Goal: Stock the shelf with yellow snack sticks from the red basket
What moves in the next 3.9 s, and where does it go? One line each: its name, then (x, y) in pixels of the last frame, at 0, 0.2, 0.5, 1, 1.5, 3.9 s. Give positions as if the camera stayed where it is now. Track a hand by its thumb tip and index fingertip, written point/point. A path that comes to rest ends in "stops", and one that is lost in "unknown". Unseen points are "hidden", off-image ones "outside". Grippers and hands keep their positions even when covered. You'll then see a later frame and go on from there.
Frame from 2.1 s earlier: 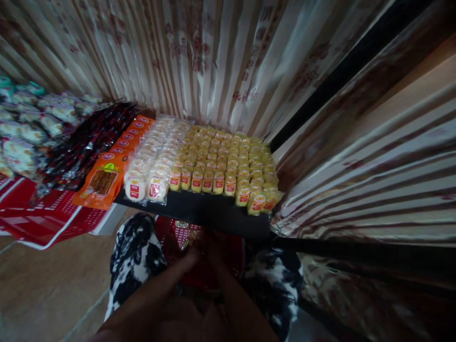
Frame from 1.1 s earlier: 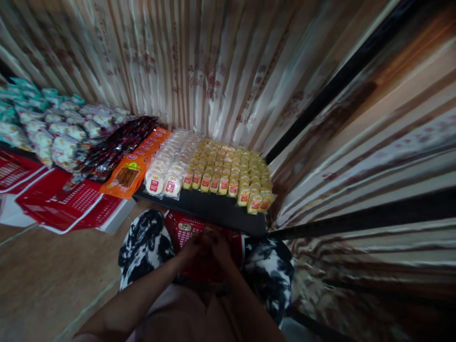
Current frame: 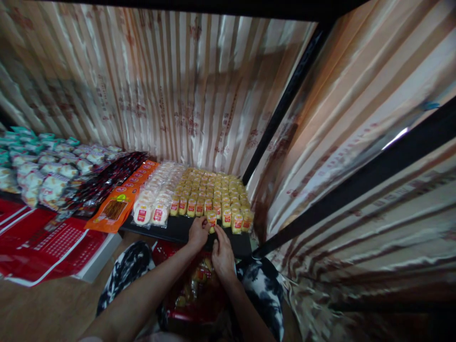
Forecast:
left hand: (208, 224)/(209, 220) (211, 221)/(212, 217) (214, 218)/(213, 214) (215, 218)/(215, 215) (217, 218)/(215, 217) (182, 272)/(182, 268)
right hand: (217, 241)/(213, 226) (218, 239)/(215, 224) (220, 237)/(217, 224) (223, 237)/(220, 222) (223, 238)/(220, 225) (190, 267)/(186, 264)

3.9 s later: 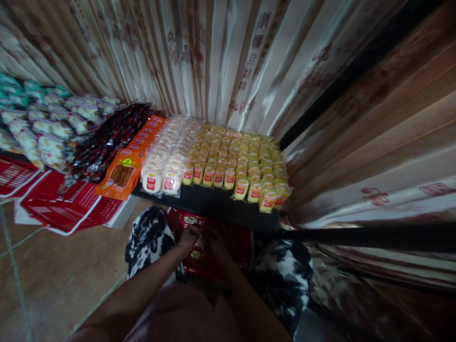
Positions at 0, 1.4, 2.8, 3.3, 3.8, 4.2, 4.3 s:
yellow snack pack with red label: hidden (210, 237) (227, 194) (228, 186) stops
left hand: (199, 237)/(199, 233) (199, 237)/(204, 238) (222, 198)/(223, 193) (227, 192)/(224, 183) stops
right hand: (207, 233)/(203, 229) (222, 237)/(217, 229) (236, 207)/(236, 195) (241, 203)/(238, 189) (241, 204)/(237, 190) (240, 207)/(235, 194) (240, 207)/(234, 195)

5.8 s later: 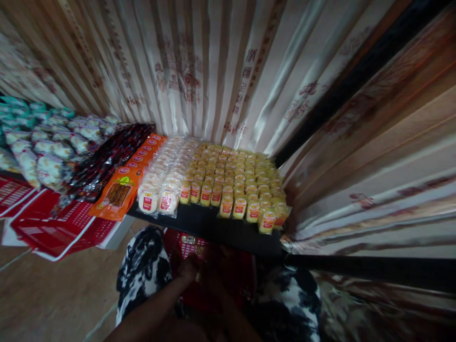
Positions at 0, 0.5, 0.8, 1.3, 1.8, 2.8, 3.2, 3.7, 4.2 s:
yellow snack pack with red label: hidden (200, 259) (199, 259) (197, 255) (200, 261) (212, 218) (212, 208) (213, 205) (215, 205)

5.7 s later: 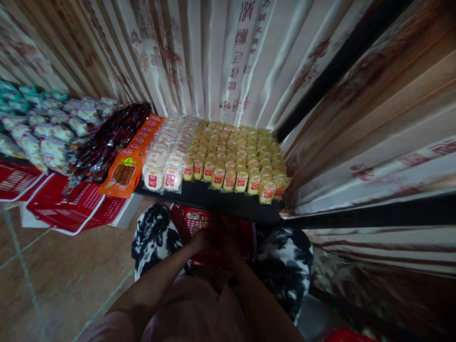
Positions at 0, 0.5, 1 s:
left hand: (213, 232)/(212, 232) (215, 238)/(214, 237) (219, 245)/(218, 242)

